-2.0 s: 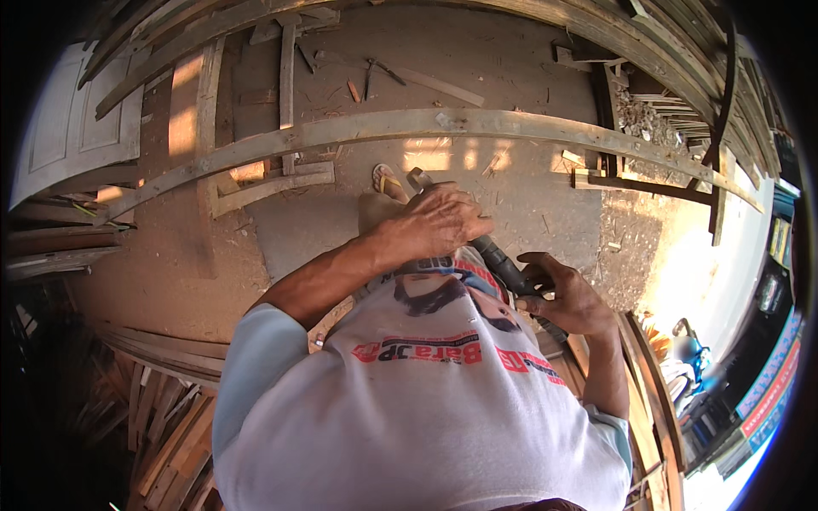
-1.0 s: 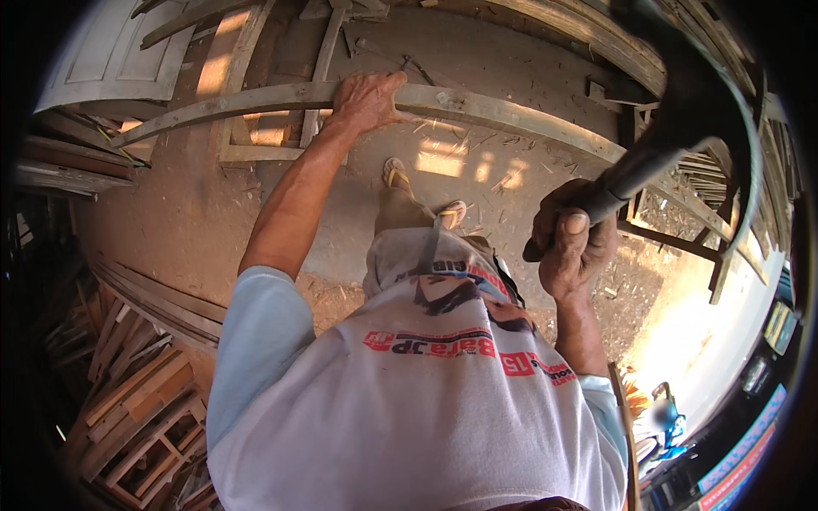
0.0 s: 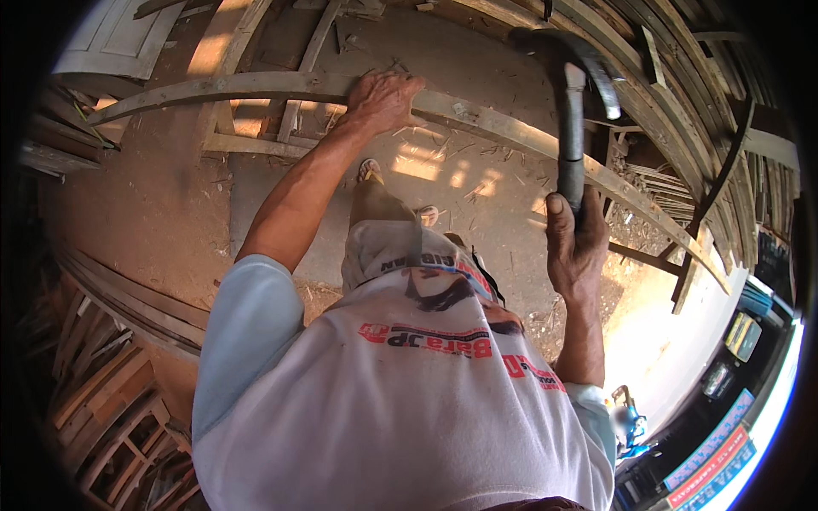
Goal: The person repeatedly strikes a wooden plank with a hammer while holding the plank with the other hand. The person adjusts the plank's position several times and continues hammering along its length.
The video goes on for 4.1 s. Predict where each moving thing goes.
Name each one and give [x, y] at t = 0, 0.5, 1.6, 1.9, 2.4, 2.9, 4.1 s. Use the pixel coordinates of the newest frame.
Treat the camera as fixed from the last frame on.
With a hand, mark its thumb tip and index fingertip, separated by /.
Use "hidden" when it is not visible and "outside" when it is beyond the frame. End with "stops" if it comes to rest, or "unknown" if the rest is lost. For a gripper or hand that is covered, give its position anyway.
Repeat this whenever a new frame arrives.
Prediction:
black-handled claw hammer: [571, 147] [557, 177] [542, 115] [468, 17] [527, 59] [566, 94] [401, 46]
long narrow wooden plank: [458, 111] [466, 114] [466, 116] [461, 116] [463, 120] [471, 126] [527, 148]
left hand: [422, 127]/[410, 93] [424, 127]/[416, 92] [418, 122]/[418, 95] [419, 118]/[421, 98] [417, 105]/[421, 96] [420, 104]/[428, 97] [415, 136]/[409, 101]
right hand: [547, 198]/[560, 205] [544, 206]/[548, 211] [584, 54]/[589, 70] [423, 24]/[453, 16] [486, 31]/[500, 45] [628, 58]/[623, 73] [570, 28]/[583, 59]

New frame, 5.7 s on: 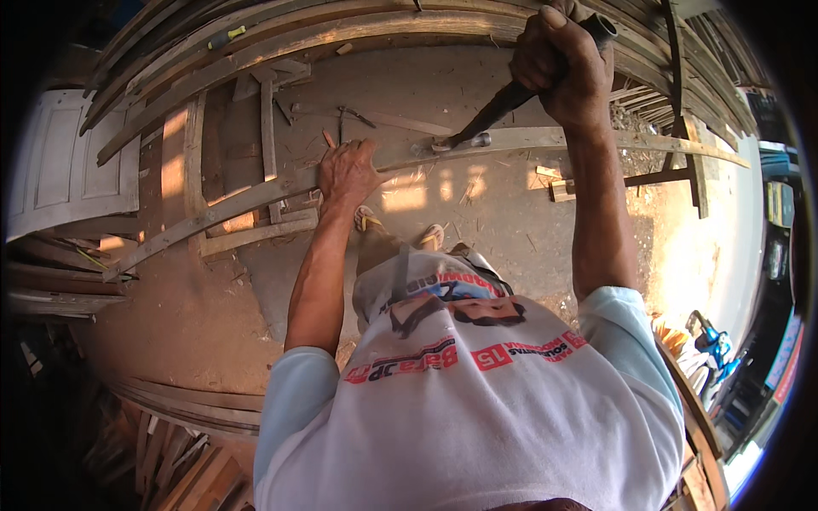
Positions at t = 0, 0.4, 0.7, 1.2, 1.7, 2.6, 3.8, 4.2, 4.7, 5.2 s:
black-handled claw hammer: [506, 100] [574, 126] [577, 165] [547, 223] [436, 242] [329, 276] [207, 199] [184, 194] [288, 186] [204, 207]
long narrow wooden plank: [422, 149] [453, 138] [466, 134] [317, 172] [317, 172] [317, 172] [410, 136] [418, 145] [414, 147] [312, 174]
left hand: [391, 174]/[369, 143] [389, 173]/[364, 151] [384, 173]/[363, 141] [454, 224]/[455, 207] [368, 252]/[365, 244] [301, 260]/[312, 268] [262, 214]/[251, 181] [269, 209]/[254, 182] [275, 206]/[265, 175] [275, 209]/[268, 181]
right hand: [557, 11]/[564, 36] [674, 87]/[662, 99] [674, 165]/[661, 163] [632, 213]/[619, 213] [560, 223]/[542, 228] [284, 307]/[315, 294] [188, 199]/[206, 195] [175, 204]/[186, 192] [264, 181]/[281, 185] [175, 147]/[198, 148]

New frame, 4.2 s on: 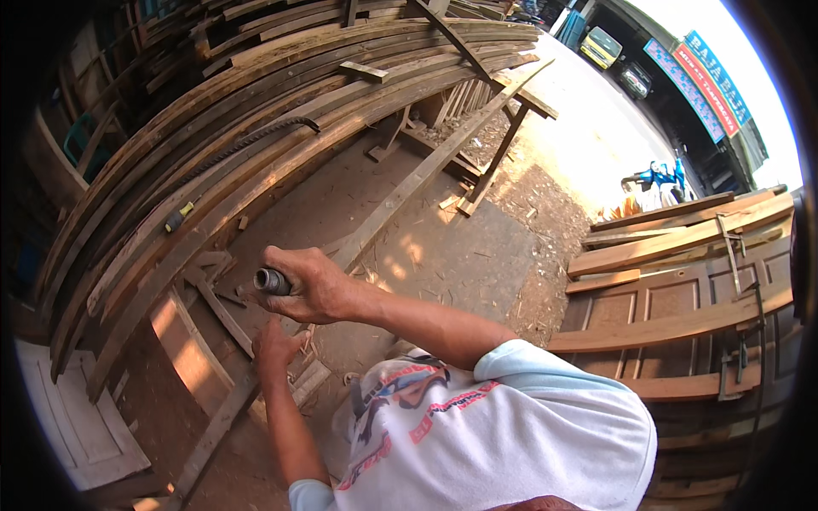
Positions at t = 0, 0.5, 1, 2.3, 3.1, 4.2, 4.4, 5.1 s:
black-handled claw hammer: [272, 281] [333, 274] [311, 266] [325, 213] [376, 309] [422, 206] [422, 248] [381, 222]
long narrow wooden plank: [394, 204] [393, 206] [335, 271] [354, 250] [329, 268] [357, 248] [356, 249] [342, 263]
left hand: [307, 336]/[277, 326] [312, 328]/[285, 312] [315, 328]/[291, 314] [318, 329]/[292, 316] [302, 308]/[321, 312] [324, 315]/[299, 302] stops
right hand: [262, 299]/[276, 275] [311, 282]/[326, 278] [271, 218]/[288, 219] [283, 130]/[289, 140] [466, 255]/[414, 276] [414, 270]/[414, 265] [411, 291]/[415, 282] [422, 219]/[396, 227]

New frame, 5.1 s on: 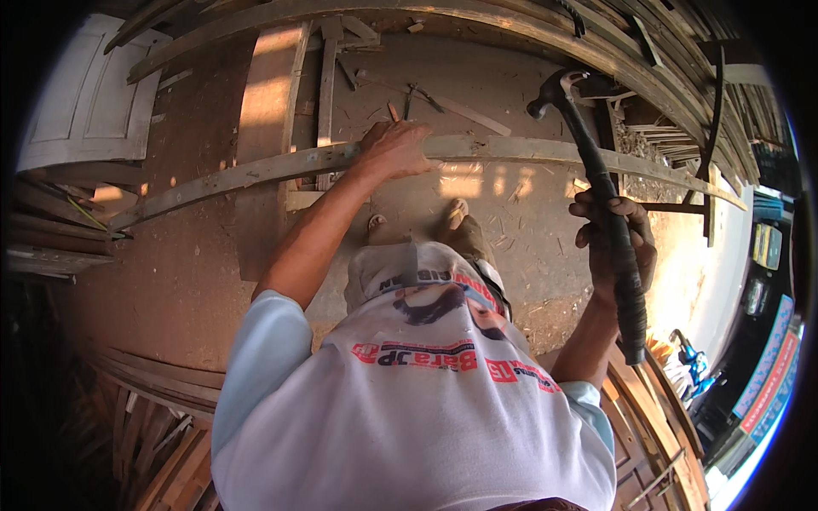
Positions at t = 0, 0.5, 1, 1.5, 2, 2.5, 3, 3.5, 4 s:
black-handled claw hammer: [598, 179] [608, 156] [595, 147] [516, 70] [498, 61] [578, 125] [596, 118] [573, 73] [613, 134]
long narrow wooden plank: [498, 148] [500, 148] [531, 151] [531, 145] [594, 157] [552, 152] [561, 157] [591, 159] [560, 155]
left hand: [437, 169]/[426, 131] [433, 168]/[417, 129] [430, 166]/[410, 128] [436, 162]/[425, 124] [444, 161]/[427, 130] [455, 165]/[433, 138] [464, 169]/[443, 135] stops
right hand: [632, 225]/[600, 196] [623, 155]/[616, 147] [647, 111]/[642, 100] [490, 66]/[497, 53] [521, 47]/[524, 59] [603, 55]/[606, 78] [626, 47]/[631, 73] [632, 49]/[632, 75] [668, 92]/[666, 111]

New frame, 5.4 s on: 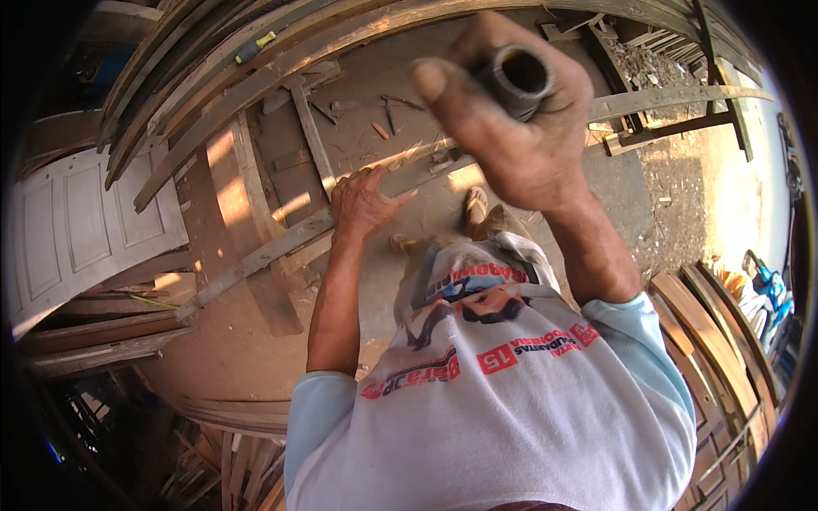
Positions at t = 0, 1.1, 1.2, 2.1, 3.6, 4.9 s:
black-handled claw hammer: [511, 84] [572, 163] [568, 165] [500, 141] [389, 78] [338, 186]
long narrow wooden plank: [598, 109] [487, 133] stops
left hand: [412, 196]/[384, 172] [419, 161]/[403, 142] [390, 168]/[369, 151] [367, 307]/[359, 301] [393, 336]/[403, 340] [369, 358]/[375, 361]
right hand: [437, 77]/[470, 100] [689, 155]/[661, 146] [689, 164]/[655, 149] [530, 59]/[529, 85] [341, 90]/[357, 62] [279, 166]/[299, 150]

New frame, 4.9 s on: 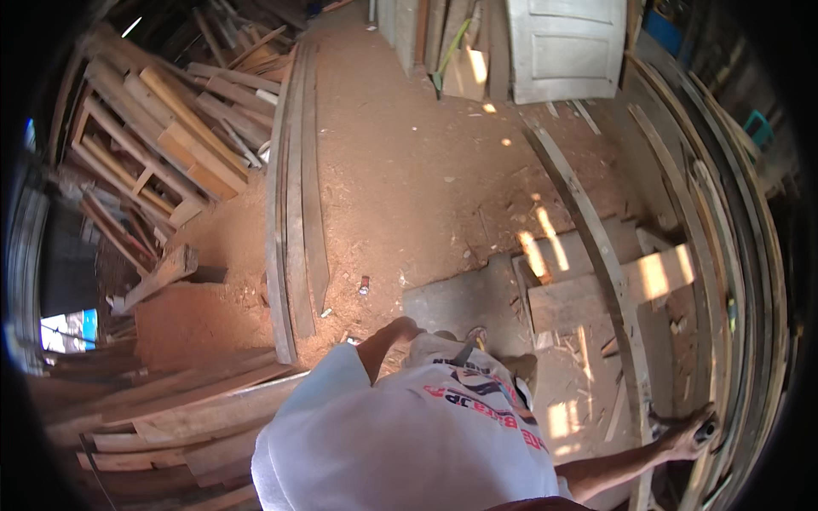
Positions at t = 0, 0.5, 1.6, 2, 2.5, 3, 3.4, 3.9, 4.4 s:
black-handled claw hammer: [684, 432] [670, 449] [669, 472] [687, 438] [697, 385] [689, 437] [686, 410] [688, 397] [642, 451]
long narrow wooden plank: [642, 434] [642, 434] [655, 455] [641, 433] [632, 427] [634, 443] [635, 440] [632, 434] [630, 440]
left hand: [424, 332]/[413, 332] [413, 302]/[405, 306] [597, 245]/[576, 252] [617, 303]/[631, 279] [600, 316]/[617, 291] [597, 311]/[615, 287] [599, 313]/[615, 289] [598, 316]/[615, 291] [603, 320]/[619, 295]
right hand: [709, 406]/[706, 409] [688, 484]/[688, 471] outside/[671, 497] [710, 459]/[704, 457] [723, 368]/[715, 380] [710, 458]/[715, 450] [725, 399]/[721, 407] [749, 383]/[741, 392] [694, 470]/[693, 466]

